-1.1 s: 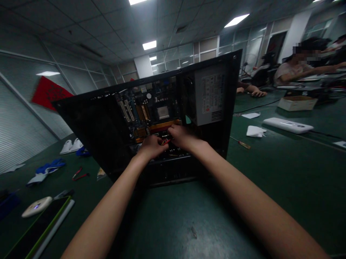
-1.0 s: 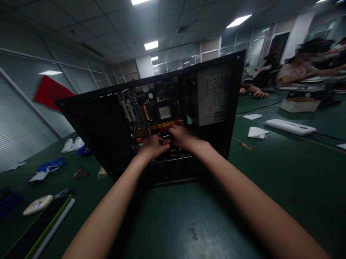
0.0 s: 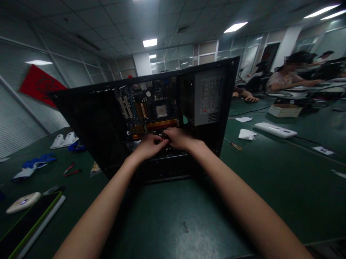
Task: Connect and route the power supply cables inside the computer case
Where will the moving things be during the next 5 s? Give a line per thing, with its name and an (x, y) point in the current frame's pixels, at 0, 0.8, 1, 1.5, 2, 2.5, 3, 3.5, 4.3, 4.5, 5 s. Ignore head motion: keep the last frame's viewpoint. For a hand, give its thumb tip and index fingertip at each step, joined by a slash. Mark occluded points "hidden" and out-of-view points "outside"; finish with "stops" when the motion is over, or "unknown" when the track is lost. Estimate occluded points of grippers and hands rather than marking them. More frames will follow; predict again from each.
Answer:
left hand: (168, 141)/(163, 150) (160, 140)/(160, 145) (161, 141)/(160, 147) (161, 140)/(160, 145) (161, 140)/(160, 144) (159, 139)/(158, 143) (161, 142)/(160, 143) (162, 138)/(159, 143) (162, 139)/(161, 141) (162, 139)/(161, 142) (160, 141)/(160, 141)

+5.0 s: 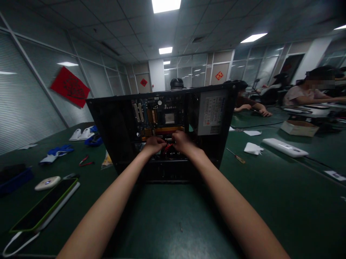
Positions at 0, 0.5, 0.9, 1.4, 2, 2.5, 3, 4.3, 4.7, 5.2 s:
multicolored power cable bundle with black connector: (168, 147) (169, 146) (168, 144) (169, 143) (169, 144) (167, 145) (167, 144) (164, 140) (167, 138) (169, 140)
left hand: (166, 145)/(166, 145) (167, 144)/(166, 146) (171, 144)/(167, 147) (170, 144)/(167, 147) (170, 144)/(167, 149) (170, 150)/(165, 150) (169, 150)/(167, 152) (166, 135)/(169, 134) (158, 132)/(163, 119) (160, 129)/(163, 125)
right hand: (174, 143)/(172, 142) (175, 143)/(174, 141) (174, 143)/(174, 141) (174, 142)/(174, 140) (175, 141)/(174, 141) (176, 144)/(172, 139) (172, 140)/(165, 139) (166, 131)/(155, 121) (163, 132)/(155, 110) (171, 129)/(165, 124)

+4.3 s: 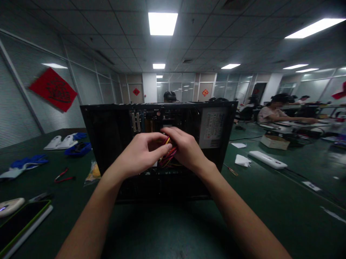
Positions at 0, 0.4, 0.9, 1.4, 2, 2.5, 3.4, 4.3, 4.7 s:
multicolored power cable bundle with black connector: (168, 153) (174, 151) (177, 153) (179, 157) (177, 159) (164, 155) stops
left hand: (172, 148)/(173, 146) (165, 145)/(171, 131) (168, 142)/(171, 138) (173, 147)/(178, 145) (172, 149)/(175, 145) (162, 147)/(167, 146) (163, 152)/(165, 151) (160, 155)/(163, 154) (161, 154)/(163, 153)
right hand: (169, 143)/(157, 133) (169, 144)/(163, 122) (178, 141)/(172, 137) (182, 145)/(176, 144) (182, 145)/(175, 147) (173, 146)/(168, 147) (171, 152)/(169, 151) stops

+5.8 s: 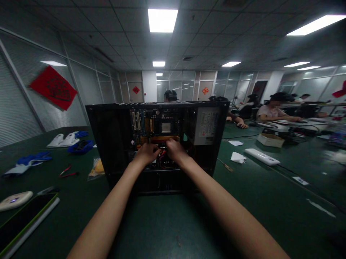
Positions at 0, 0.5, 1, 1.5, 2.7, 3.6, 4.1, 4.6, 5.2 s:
left hand: (161, 150)/(159, 152) (161, 153)/(160, 156) (162, 152)/(161, 156) (163, 160)/(160, 158) (163, 158)/(163, 159) (162, 152)/(160, 155) stops

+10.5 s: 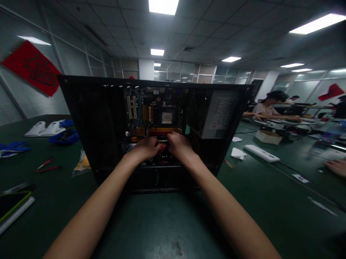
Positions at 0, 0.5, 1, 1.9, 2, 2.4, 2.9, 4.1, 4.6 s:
multicolored power cable bundle with black connector: (163, 147) (162, 147) (163, 144) (162, 145) (162, 145) (163, 144) (162, 132) (204, 101) (201, 102)
left hand: (162, 145)/(160, 150) (161, 146)/(159, 149) (166, 145)/(159, 150) (162, 151)/(158, 152) (162, 152)/(158, 153) (165, 150)/(161, 151) (160, 136)/(159, 134) (217, 121)/(205, 95) (192, 115)/(193, 104)
right hand: (171, 143)/(169, 142) (170, 143)/(167, 141) (169, 142)/(168, 140) (171, 140)/(166, 137) (172, 136)/(166, 136) (171, 132)/(165, 131) (165, 114)/(151, 124) (246, 64)/(168, 82) (240, 79)/(170, 65)

